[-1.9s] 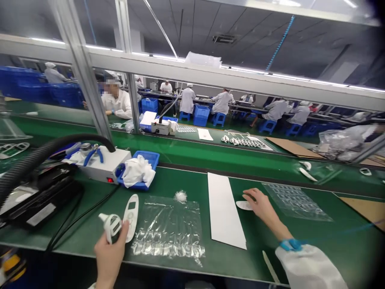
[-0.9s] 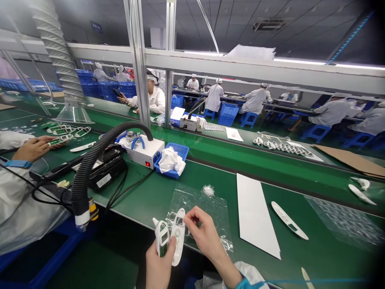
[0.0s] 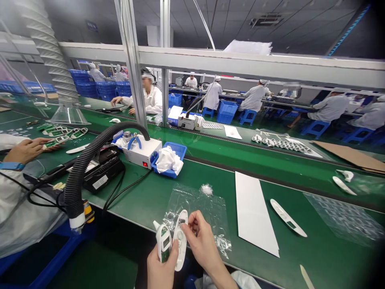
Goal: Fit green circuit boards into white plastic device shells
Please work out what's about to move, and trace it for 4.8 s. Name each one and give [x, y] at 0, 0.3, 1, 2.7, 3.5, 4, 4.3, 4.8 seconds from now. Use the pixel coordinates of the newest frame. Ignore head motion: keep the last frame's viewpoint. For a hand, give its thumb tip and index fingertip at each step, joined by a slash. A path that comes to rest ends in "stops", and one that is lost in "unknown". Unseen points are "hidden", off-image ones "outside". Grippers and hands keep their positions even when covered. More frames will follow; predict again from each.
white device body with green circuit board: [164, 242] [152, 250] [63, 281] [105, 270] [169, 248] [237, 272] [266, 273] [259, 224]
white plastic front shell: [180, 238] [169, 243] [86, 255] [132, 262] [176, 253] [244, 276] [273, 277] [265, 231]
small clear display window: [182, 223] [174, 225] hidden hidden hidden hidden hidden hidden
left hand: [179, 239]/[176, 243] [171, 244]/[168, 252] [58, 271]/[87, 257] [103, 255]/[120, 246] [175, 246]/[175, 236] unknown
right hand: [184, 223]/[189, 227] [175, 227]/[180, 231] [85, 246]/[92, 250] [148, 243]/[131, 254] [170, 265]/[168, 243] [238, 279]/[214, 252] [262, 278]/[237, 260] [249, 213]/[246, 213]

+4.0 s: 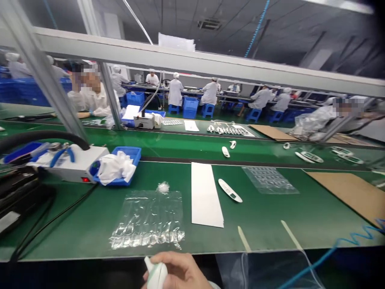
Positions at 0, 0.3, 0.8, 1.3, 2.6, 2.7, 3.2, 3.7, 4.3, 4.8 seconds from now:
white device body with green circuit board: [155, 276] [183, 262] [193, 211] [194, 210] [178, 215] [176, 211] [172, 159] [161, 150] [149, 139] [149, 139]
white plastic front shell: [161, 277] [189, 264] [197, 216] [197, 216] [178, 217] [177, 213] [173, 160] [162, 150] [149, 139] [149, 139]
white device body with green circuit board: [233, 144] [233, 144] [233, 144] [233, 144] [233, 144] [233, 144] [233, 144] [199, 131] [193, 149] [184, 185]
white plastic front shell: [226, 152] [226, 152] [226, 152] [226, 152] [226, 152] [226, 152] [192, 147] [189, 140] [186, 174] [212, 201]
right hand: [167, 278]/[153, 257] [191, 264]/[177, 254] [199, 200]/[197, 201] [204, 194]/[205, 198] [180, 203]/[185, 205] [179, 199]/[184, 200] [191, 149]/[194, 148] [191, 143]/[193, 142] [195, 172]/[193, 176] [217, 205]/[215, 209]

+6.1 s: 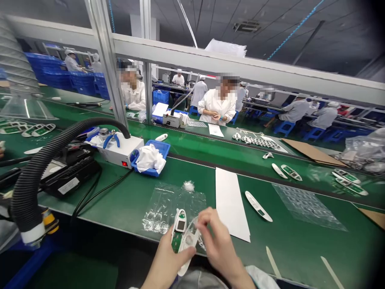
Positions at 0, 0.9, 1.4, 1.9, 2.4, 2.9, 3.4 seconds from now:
white device body with green circuit board: [179, 230] [101, 249] [104, 251] [115, 248] [89, 262] outside outside
white plastic front shell: [188, 245] [128, 246] [132, 250] [139, 248] [120, 255] outside outside
small clear display window: hidden [156, 219] [148, 230] [151, 230] [139, 234] hidden hidden
left hand: [193, 247]/[190, 232] [142, 239]/[137, 235] [145, 244]/[141, 238] [151, 244]/[144, 236] [141, 250]/[133, 243] outside/[24, 285] outside/[32, 272]
right hand: [201, 222]/[200, 230] [161, 213]/[160, 219] [156, 221]/[157, 230] [156, 226]/[157, 233] [135, 242]/[140, 240] [32, 251]/[30, 278] [43, 244]/[36, 272]

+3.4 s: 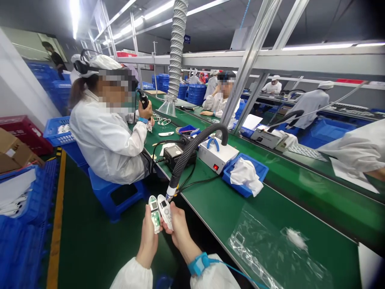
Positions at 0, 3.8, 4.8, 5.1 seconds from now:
white device body with green circuit board: [155, 214] outside outside outside
white plastic front shell: [165, 213] outside outside outside
left hand: [151, 204]/[161, 212] outside outside outside
right hand: [170, 199]/[165, 214] outside outside outside

